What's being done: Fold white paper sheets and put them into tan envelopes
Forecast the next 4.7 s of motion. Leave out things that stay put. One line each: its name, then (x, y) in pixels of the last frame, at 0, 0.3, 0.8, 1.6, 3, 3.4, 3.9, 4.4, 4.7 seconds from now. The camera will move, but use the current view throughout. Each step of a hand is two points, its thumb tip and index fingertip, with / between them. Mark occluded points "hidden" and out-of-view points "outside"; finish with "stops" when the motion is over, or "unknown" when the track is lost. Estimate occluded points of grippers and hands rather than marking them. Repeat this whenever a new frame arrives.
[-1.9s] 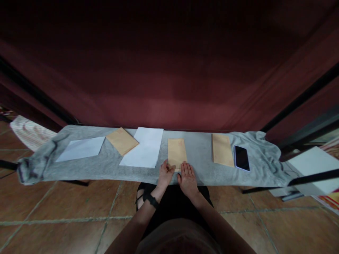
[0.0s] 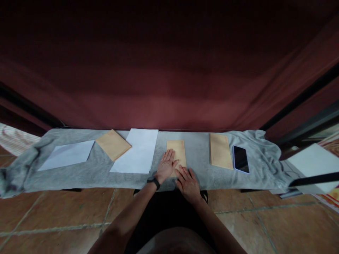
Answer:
left hand: (177, 161)/(175, 152) (181, 152)/(180, 144) (184, 154)/(186, 146) (185, 170)/(187, 161) (183, 192)/(187, 177) (183, 190)/(187, 178) (183, 189)/(187, 178) (182, 188)/(185, 178) (181, 187)/(184, 179)
right hand: (177, 181)/(175, 171) (176, 181)/(175, 170) (176, 181)/(175, 170) (183, 178)/(181, 178) (181, 165)/(179, 157) (180, 155)/(180, 147) (180, 160)/(179, 151) (181, 166)/(179, 157) (180, 172)/(178, 162)

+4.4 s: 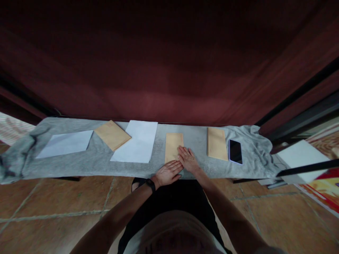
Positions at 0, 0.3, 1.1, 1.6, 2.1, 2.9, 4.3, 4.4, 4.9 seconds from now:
left hand: (180, 176)/(183, 168) (179, 176)/(182, 168) (174, 175)/(178, 167) (171, 173)/(174, 166) (167, 168)/(173, 164) (173, 159)/(176, 154) (174, 158)/(173, 148) stops
right hand: (180, 157)/(177, 149) (179, 163)/(177, 154) (177, 173)/(176, 163) (180, 174)/(178, 165) (181, 168)/(179, 162) (176, 155)/(173, 149) (176, 145)/(182, 139) (176, 146)/(182, 139) (177, 152)/(182, 144)

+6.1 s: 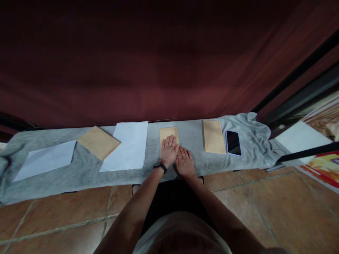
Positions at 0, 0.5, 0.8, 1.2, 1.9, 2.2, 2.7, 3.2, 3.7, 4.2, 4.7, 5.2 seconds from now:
left hand: (177, 146)/(175, 138) (174, 146)/(169, 138) (172, 147)/(167, 140) (171, 151)/(165, 143) (170, 158)/(165, 148) stops
right hand: (178, 158)/(177, 149) (178, 158)/(178, 149) (178, 158)/(178, 149) (180, 159)/(178, 150) (181, 158)/(178, 150) (180, 158)/(178, 150) (180, 158)/(178, 150) (174, 160)/(172, 151) (175, 158)/(178, 148) (177, 157)/(179, 148) (172, 154)/(170, 147) (170, 148)/(172, 140)

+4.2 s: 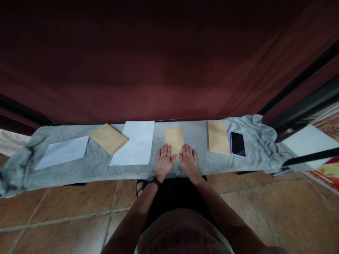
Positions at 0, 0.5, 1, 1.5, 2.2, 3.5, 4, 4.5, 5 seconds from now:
left hand: (175, 156)/(170, 146) (173, 156)/(170, 146) (173, 156)/(170, 147) (173, 156)/(170, 147) (173, 156)/(170, 146) (179, 150)/(178, 142) (181, 145)/(179, 137) (179, 145)/(174, 137) (175, 148)/(170, 140)
right hand: (181, 155)/(183, 146) (176, 152)/(175, 145) (175, 146)/(177, 139) (175, 145)/(179, 137) (178, 151)/(182, 142) (182, 153)/(182, 145) stops

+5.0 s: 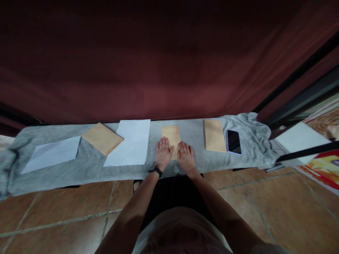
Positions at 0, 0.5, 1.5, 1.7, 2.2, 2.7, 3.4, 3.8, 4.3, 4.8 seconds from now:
left hand: (172, 147)/(167, 139) (170, 159)/(171, 150) (174, 165)/(176, 158) (174, 165)/(176, 158) (173, 164)/(175, 157) (175, 156)/(176, 149) (181, 143)/(180, 134) (176, 159)/(178, 151) (173, 160)/(177, 154) (175, 148)/(178, 147)
right hand: (179, 152)/(180, 144) (178, 153)/(178, 144) (174, 143)/(174, 135) (175, 147)/(174, 138) (175, 158)/(174, 148) (178, 168)/(175, 159) (179, 166)/(174, 159) (180, 166)/(175, 159) (183, 158)/(181, 152) (189, 151)/(183, 147)

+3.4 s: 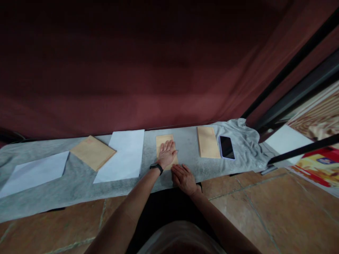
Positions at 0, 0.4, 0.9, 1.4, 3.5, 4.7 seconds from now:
tan paper envelope: (166, 152) (166, 151) (166, 152) (166, 147) (169, 154) (172, 157)
left hand: (176, 152)/(175, 143) (171, 169)/(173, 160) (168, 170)/(173, 163) (170, 158)/(172, 156) (165, 165)/(162, 157) (164, 173)/(165, 164)
right hand: (175, 176)/(170, 169) (176, 176)/(171, 169) (179, 167)/(176, 161) (184, 160)/(178, 156) (180, 168)/(178, 164) (179, 166)/(175, 160)

